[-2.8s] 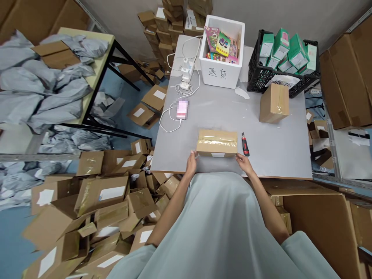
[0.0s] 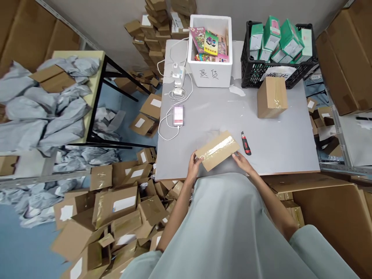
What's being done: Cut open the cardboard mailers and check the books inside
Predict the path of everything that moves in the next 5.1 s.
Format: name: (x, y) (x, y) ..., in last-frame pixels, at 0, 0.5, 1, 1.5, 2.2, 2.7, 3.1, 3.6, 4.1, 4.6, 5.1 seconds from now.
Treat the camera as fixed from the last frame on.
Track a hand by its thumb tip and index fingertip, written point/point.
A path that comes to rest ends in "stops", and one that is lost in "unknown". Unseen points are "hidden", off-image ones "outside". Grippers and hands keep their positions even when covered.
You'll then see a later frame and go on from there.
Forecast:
long taped cardboard mailer with white label: (217, 151) (218, 148) (227, 148) (223, 148) (238, 155) (218, 159) (220, 153) (219, 153) (219, 154) (220, 155) (196, 152)
left hand: (202, 157)/(198, 150) (211, 161)/(205, 156) (216, 158)/(216, 152) (205, 145)/(209, 142) unknown
right hand: (232, 154)/(233, 149) (223, 156)/(225, 146) (235, 147)/(232, 139) (233, 140)/(231, 133) (260, 140)/(253, 140) (232, 143)/(235, 148) (240, 147)/(238, 149) (232, 154)/(234, 148) (234, 154)/(234, 148) (222, 158)/(229, 147) (210, 154)/(223, 142)

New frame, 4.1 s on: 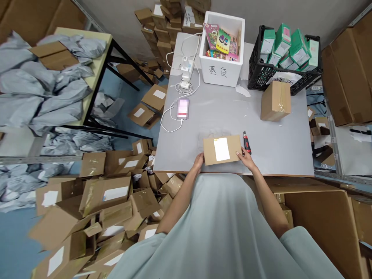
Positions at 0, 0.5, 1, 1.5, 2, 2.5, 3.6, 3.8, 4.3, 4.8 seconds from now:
long taped cardboard mailer with white label: (222, 150) (224, 150) (203, 145) (203, 142) (219, 144) (217, 143) (228, 141) (228, 141) (220, 141) (220, 142)
small taped cardboard box with white label: (276, 101) (276, 101) (276, 101) (276, 101) (276, 101) (276, 101) (269, 102) (268, 109) (275, 91) (275, 91)
left hand: (206, 150)/(208, 154) (206, 144)/(210, 149) (196, 146)/(201, 143) (196, 144)/(199, 144) (204, 142)/(206, 144) (197, 145)/(194, 144) (263, 110)/(260, 105) unknown
right hand: (236, 152)/(236, 147) (224, 155)/(231, 145) (214, 148)/(227, 138) (220, 148)/(229, 139) (238, 154)/(245, 148) (234, 148)/(231, 147) (261, 115)/(265, 114) (254, 112)/(255, 112) unknown

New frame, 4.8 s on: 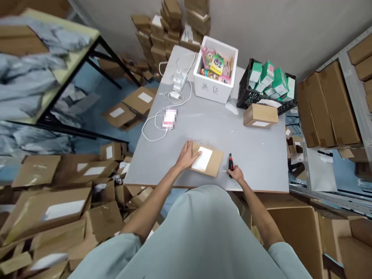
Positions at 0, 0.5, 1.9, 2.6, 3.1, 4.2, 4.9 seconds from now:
long taped cardboard mailer with white label: (205, 159) (202, 160) (201, 166) (199, 166) (200, 166) (208, 168) (211, 167)
red and black utility knife: (231, 164) (229, 157) (209, 169) (199, 166) (192, 168) (231, 169) (244, 170)
left hand: (201, 152)/(192, 142) (192, 147)/(186, 144) (196, 172)/(196, 157) (195, 172)/(196, 156) (196, 172)/(196, 156) (200, 174)/(200, 159) (198, 171)/(195, 159)
right hand: (228, 170)/(232, 169) (227, 155)/(225, 161) (207, 171)/(213, 170) (196, 169)/(205, 165) (195, 170)/(202, 168) (231, 171)/(236, 168) (244, 171)/(246, 171)

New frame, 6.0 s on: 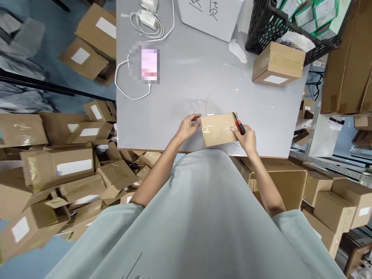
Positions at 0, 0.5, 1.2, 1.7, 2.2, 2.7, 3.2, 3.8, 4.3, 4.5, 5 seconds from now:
red and black utility knife: (239, 124) (231, 133) (209, 139) (207, 138) (209, 145) (238, 149) (241, 136) (240, 130) (240, 132) (242, 137) (242, 149)
left hand: (200, 120)/(201, 115) (205, 120)/(205, 117) (203, 119)/(207, 118) (204, 123)/(208, 120) (204, 122)/(208, 120) (211, 123)/(216, 116) (236, 122)/(237, 114) (236, 122)/(237, 114) (238, 123)/(240, 116) (239, 124)/(241, 118) (241, 127)/(242, 120)
right hand: (233, 126)/(237, 128) (226, 137)/(228, 129) (209, 145)/(212, 133) (208, 146)/(212, 134) (210, 153)/(213, 145) (236, 154)/(240, 144) (241, 139)/(242, 130) (240, 136)/(242, 127) (242, 139)/(244, 130) (242, 142)/(245, 134) (243, 151)/(245, 144)

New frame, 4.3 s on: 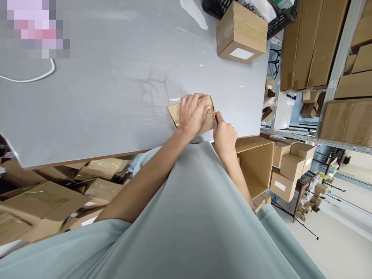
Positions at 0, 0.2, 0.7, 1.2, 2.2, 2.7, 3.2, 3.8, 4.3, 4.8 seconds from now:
long taped cardboard mailer with white label: (192, 115) (193, 116) (195, 120) (185, 124) (179, 119) (182, 121) (177, 119) (177, 118) (192, 119) (190, 120)
red and black utility knife: (216, 116) (218, 121) (220, 134) (228, 129) (211, 119) (209, 121) (173, 126) (162, 125) (206, 120) (229, 118)
left hand: (212, 107)/(212, 98) (213, 108)/(214, 100) (215, 111)/(216, 103) (203, 118)/(200, 107) (144, 119)/(146, 109) (161, 132)/(154, 114) (161, 133)/(155, 112) (160, 131)/(152, 111) (171, 129)/(166, 110) (173, 129)/(160, 112)
right hand: (219, 124)/(219, 114) (220, 127)/(220, 118) (221, 136)/(222, 129) (223, 132)/(221, 133) (206, 121)/(211, 125) (201, 124)/(206, 124) (173, 129)/(179, 126) (168, 128)/(173, 124) (205, 122)/(210, 121) (233, 119)/(231, 119)

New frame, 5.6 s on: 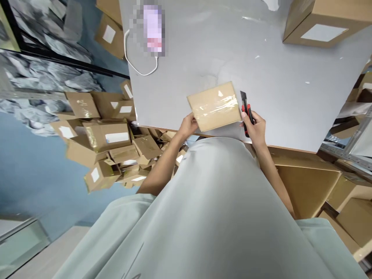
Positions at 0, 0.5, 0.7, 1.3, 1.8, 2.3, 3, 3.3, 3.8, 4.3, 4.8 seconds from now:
long taped cardboard mailer with white label: (214, 107) (220, 106) (219, 106) (217, 106) (217, 107) (223, 113) (225, 108) (224, 106) (222, 106) (225, 111) (227, 114)
red and black utility knife: (247, 111) (223, 118) (213, 121) (204, 117) (203, 121) (210, 130) (253, 131) (253, 121) (249, 114) (251, 120) (252, 132)
left hand: (205, 117)/(204, 113) (198, 99)/(198, 94) (198, 100)/(198, 94) (200, 98)/(201, 94) (200, 100)/(202, 96) (205, 103)/(208, 100) (228, 104)/(232, 94) (245, 108)/(245, 104) (244, 107)/(245, 104) (246, 114)/(250, 114) (248, 118)/(250, 118)

